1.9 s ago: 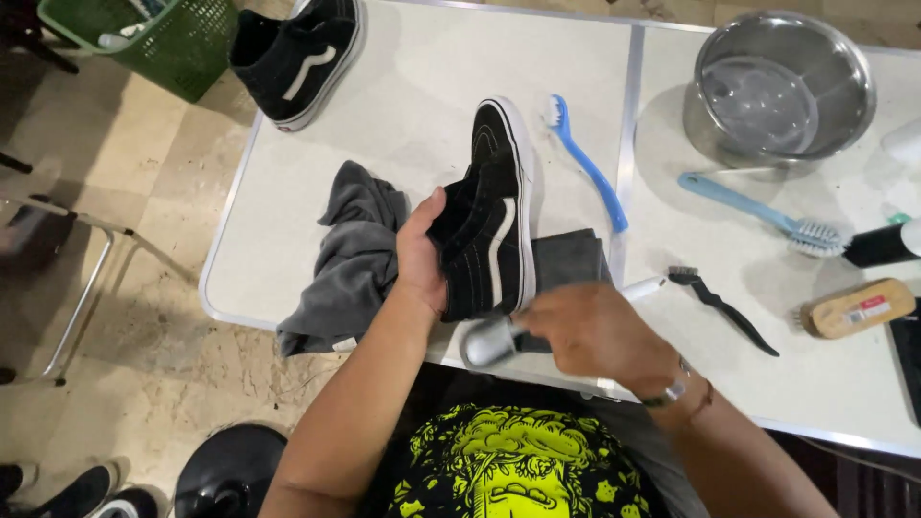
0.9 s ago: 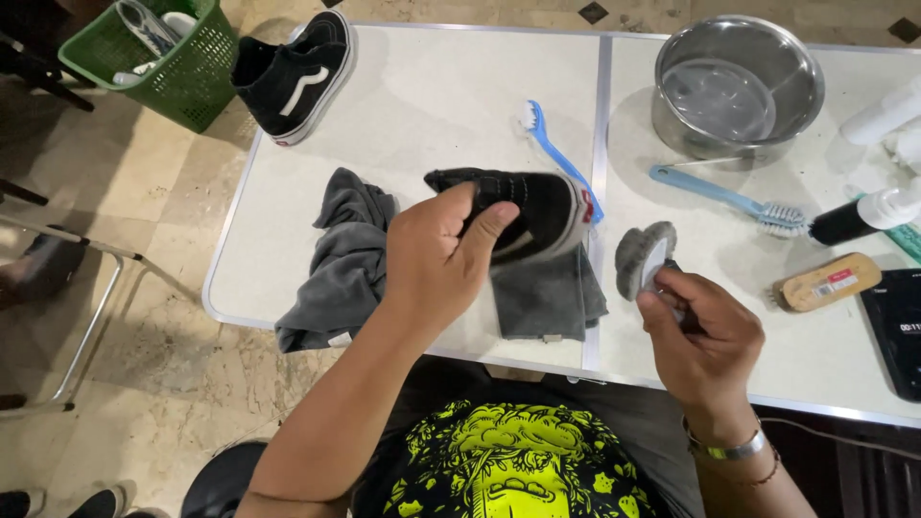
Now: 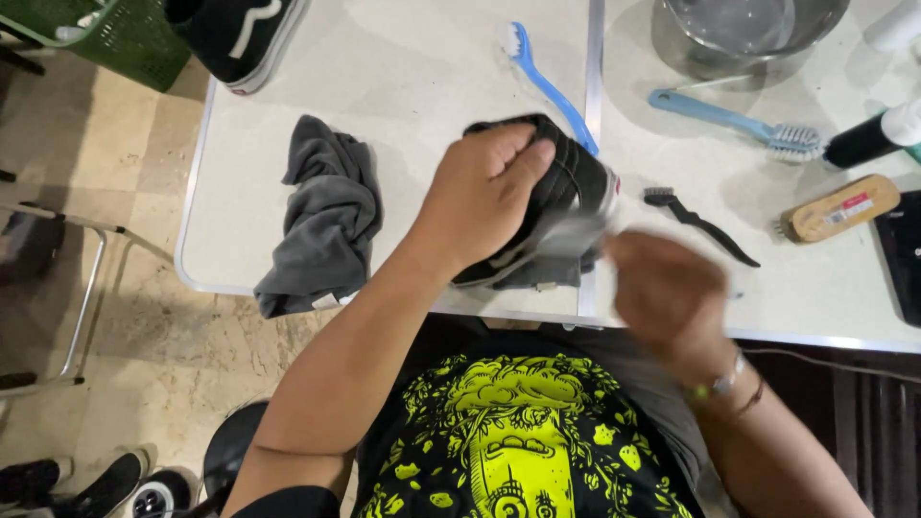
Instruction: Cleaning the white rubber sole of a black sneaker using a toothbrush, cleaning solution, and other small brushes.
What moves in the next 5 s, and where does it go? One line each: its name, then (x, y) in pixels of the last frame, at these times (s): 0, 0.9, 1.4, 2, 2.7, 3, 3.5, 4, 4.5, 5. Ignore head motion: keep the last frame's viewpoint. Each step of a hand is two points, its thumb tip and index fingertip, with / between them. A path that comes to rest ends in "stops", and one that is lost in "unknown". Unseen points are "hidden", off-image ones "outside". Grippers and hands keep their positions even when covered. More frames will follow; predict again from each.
black high-top sneaker: (547, 209) (513, 173) (480, 177) (464, 182) (462, 193) (473, 190) (477, 181) (470, 182) (481, 179) (495, 173)
grey long-handled scrub brush: (604, 242) (628, 212) (617, 284) (597, 260) (543, 207) (534, 238) (513, 261) (549, 204) (607, 232) (587, 274)
left hand: (542, 146)/(543, 179) (511, 109)/(479, 148) (460, 168)/(497, 125) (480, 135)/(477, 131) (480, 138)/(444, 149) (478, 137)/(451, 153) (478, 136)/(449, 154) (475, 135)/(458, 153) (479, 136)/(464, 143) (486, 184)/(455, 166)
right hand: (630, 243)/(631, 234) (625, 222)/(629, 221) (610, 326)/(592, 309) (617, 291)/(603, 274) (563, 212)/(563, 227) (559, 229)/(578, 268) (536, 260)/(545, 268) (555, 224)/(583, 266) (615, 240)/(616, 229) (601, 288)/(598, 274)

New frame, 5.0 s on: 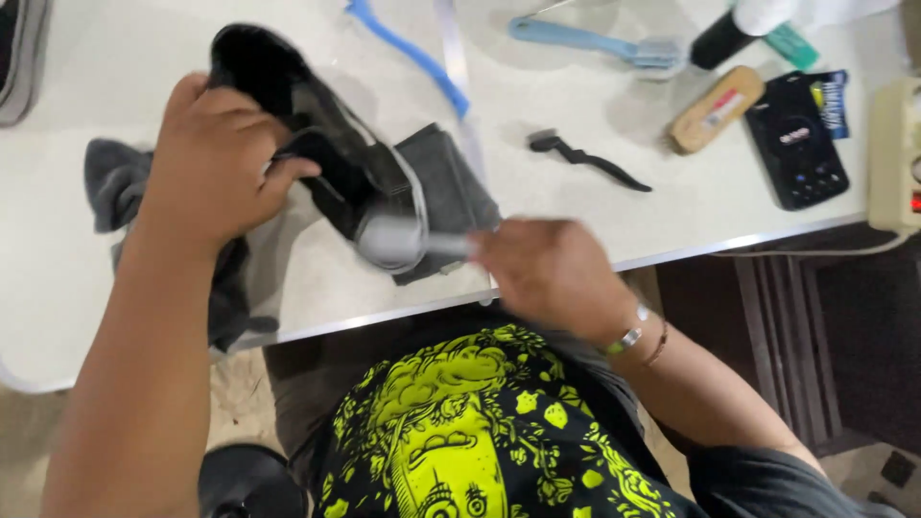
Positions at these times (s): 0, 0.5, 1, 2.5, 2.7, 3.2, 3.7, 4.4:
black high-top sneaker: (324, 151) (313, 150) (306, 147) (313, 174) (314, 177) (297, 178) (285, 175) (240, 174)
grey long-handled scrub brush: (453, 245) (447, 227) (435, 205) (539, 141) (503, 165) (402, 126) (388, 269) (547, 70)
left hand: (317, 168)/(270, 157) (296, 164)/(259, 156) (294, 152)/(263, 166) (293, 172)/(216, 186) (299, 183)/(302, 187) (285, 246)/(280, 157) (271, 261)/(259, 156) (280, 236)/(184, 165)
right hand: (471, 257)/(466, 240) (468, 242)/(478, 237) (453, 221)/(472, 231) (554, 170)/(543, 142) (524, 199)/(513, 163) (430, 145)/(419, 156) (422, 249)/(390, 258) (567, 94)/(567, 74)

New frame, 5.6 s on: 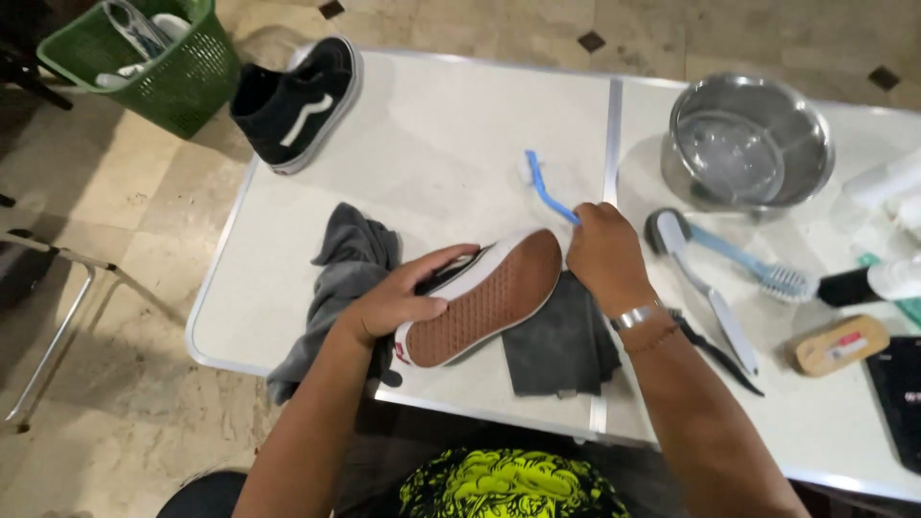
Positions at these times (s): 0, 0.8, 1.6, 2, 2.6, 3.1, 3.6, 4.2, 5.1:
bright blue curved brush: (557, 206) (593, 293) (569, 290) (563, 319) (538, 354) (582, 291) (534, 331) (549, 325) (582, 300)
left hand: (451, 313)/(471, 248) (445, 372)/(444, 306) (459, 362)/(440, 283) (457, 364)/(439, 287) stops
right hand: (582, 229)/(579, 215) (617, 329)/(610, 310) (589, 324)/(578, 308) (584, 355)/(573, 334) (570, 376)/(557, 355) (582, 335)/(582, 346) (566, 350)/(557, 339) (574, 353)/(568, 329) (588, 344)/(584, 324)

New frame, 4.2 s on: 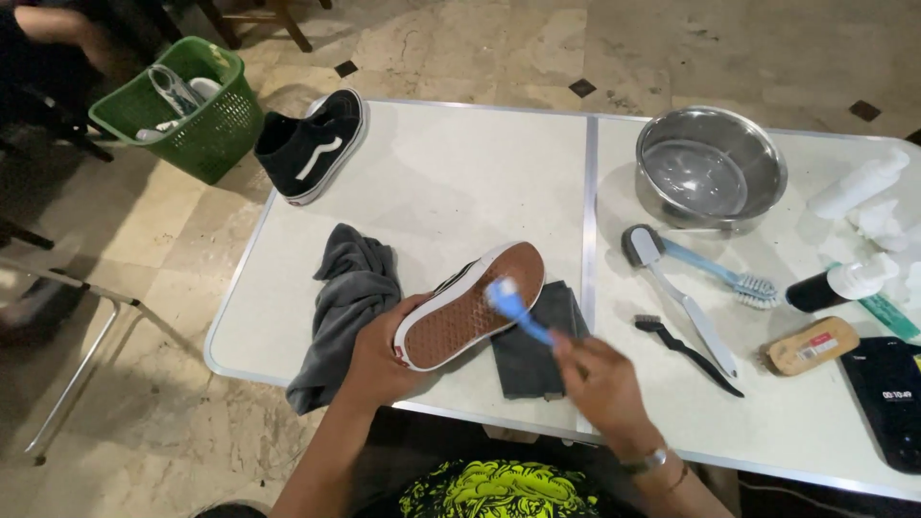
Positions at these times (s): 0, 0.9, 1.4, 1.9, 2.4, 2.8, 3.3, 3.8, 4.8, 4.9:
bright blue curved brush: (535, 328) (564, 303) (523, 340) (517, 347) (555, 305) (509, 358) (554, 306) (509, 353) (536, 326) (538, 320)
right hand: (559, 354)/(553, 330) (572, 344)/(568, 326) (555, 359)/(543, 345) (542, 371)/(532, 350) (563, 347)/(554, 328) (540, 375)/(529, 354) (560, 345)/(552, 340) (543, 367)/(531, 353) (553, 349)/(546, 329) (551, 351)/(540, 337)

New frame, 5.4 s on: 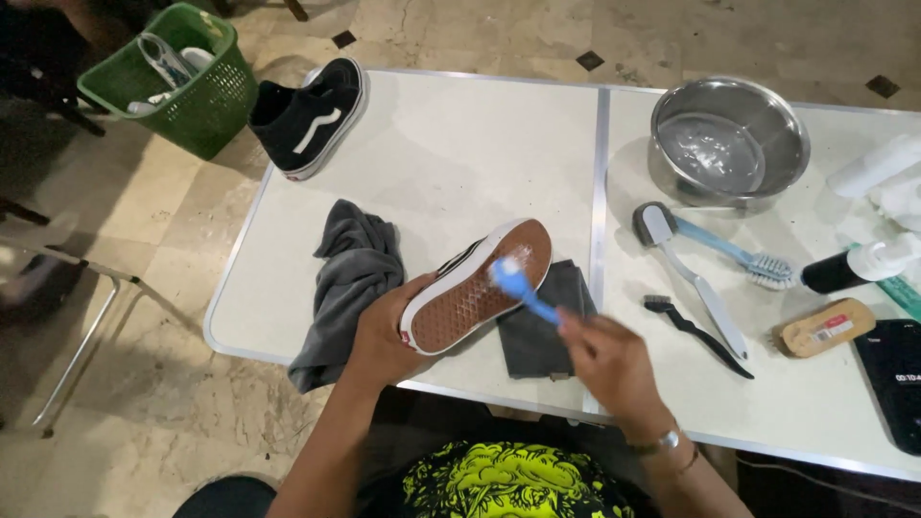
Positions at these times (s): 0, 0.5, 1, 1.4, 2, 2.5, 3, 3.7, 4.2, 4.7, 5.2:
bright blue curved brush: (541, 308) (524, 336) (562, 298) (536, 331) (541, 332) (561, 302) (533, 329) (543, 325) (550, 321) (561, 309) (542, 330)
right hand: (565, 331)/(560, 311) (553, 356)/(545, 332) (575, 339)/(566, 318) (565, 350)/(554, 329) (565, 354)/(557, 329) (575, 335)/(573, 314) (558, 354)/(551, 336) (561, 344)/(557, 325) (564, 345)/(561, 324) (571, 335)/(569, 317) (563, 351)/(559, 330)

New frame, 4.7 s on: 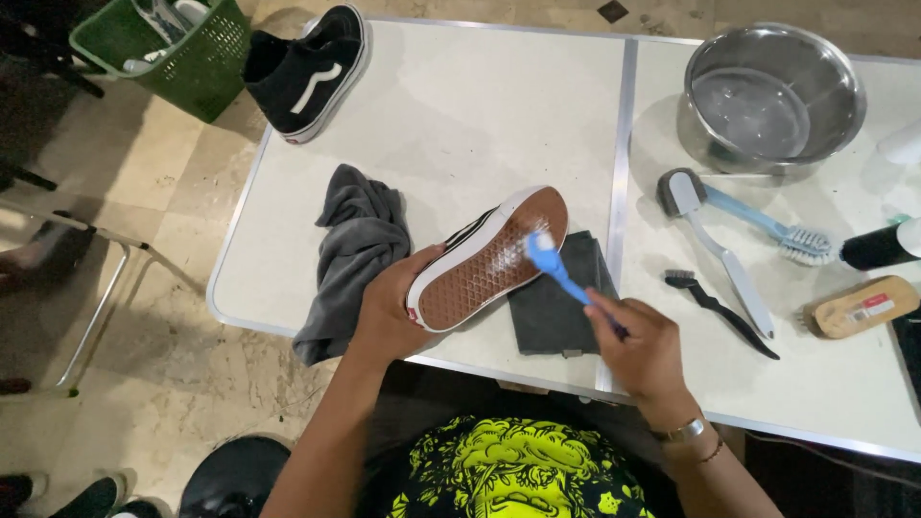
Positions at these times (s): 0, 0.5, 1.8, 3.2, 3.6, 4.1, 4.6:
bright blue curved brush: (576, 289) (555, 312) (545, 317) (541, 315) (565, 286) (543, 312) (566, 285)
right hand: (585, 317)/(583, 298) (576, 333)/(573, 312) (565, 337)/(560, 319) (566, 337)/(564, 314) (584, 313)/(583, 292) (563, 334)/(559, 316) (583, 314)/(580, 296)

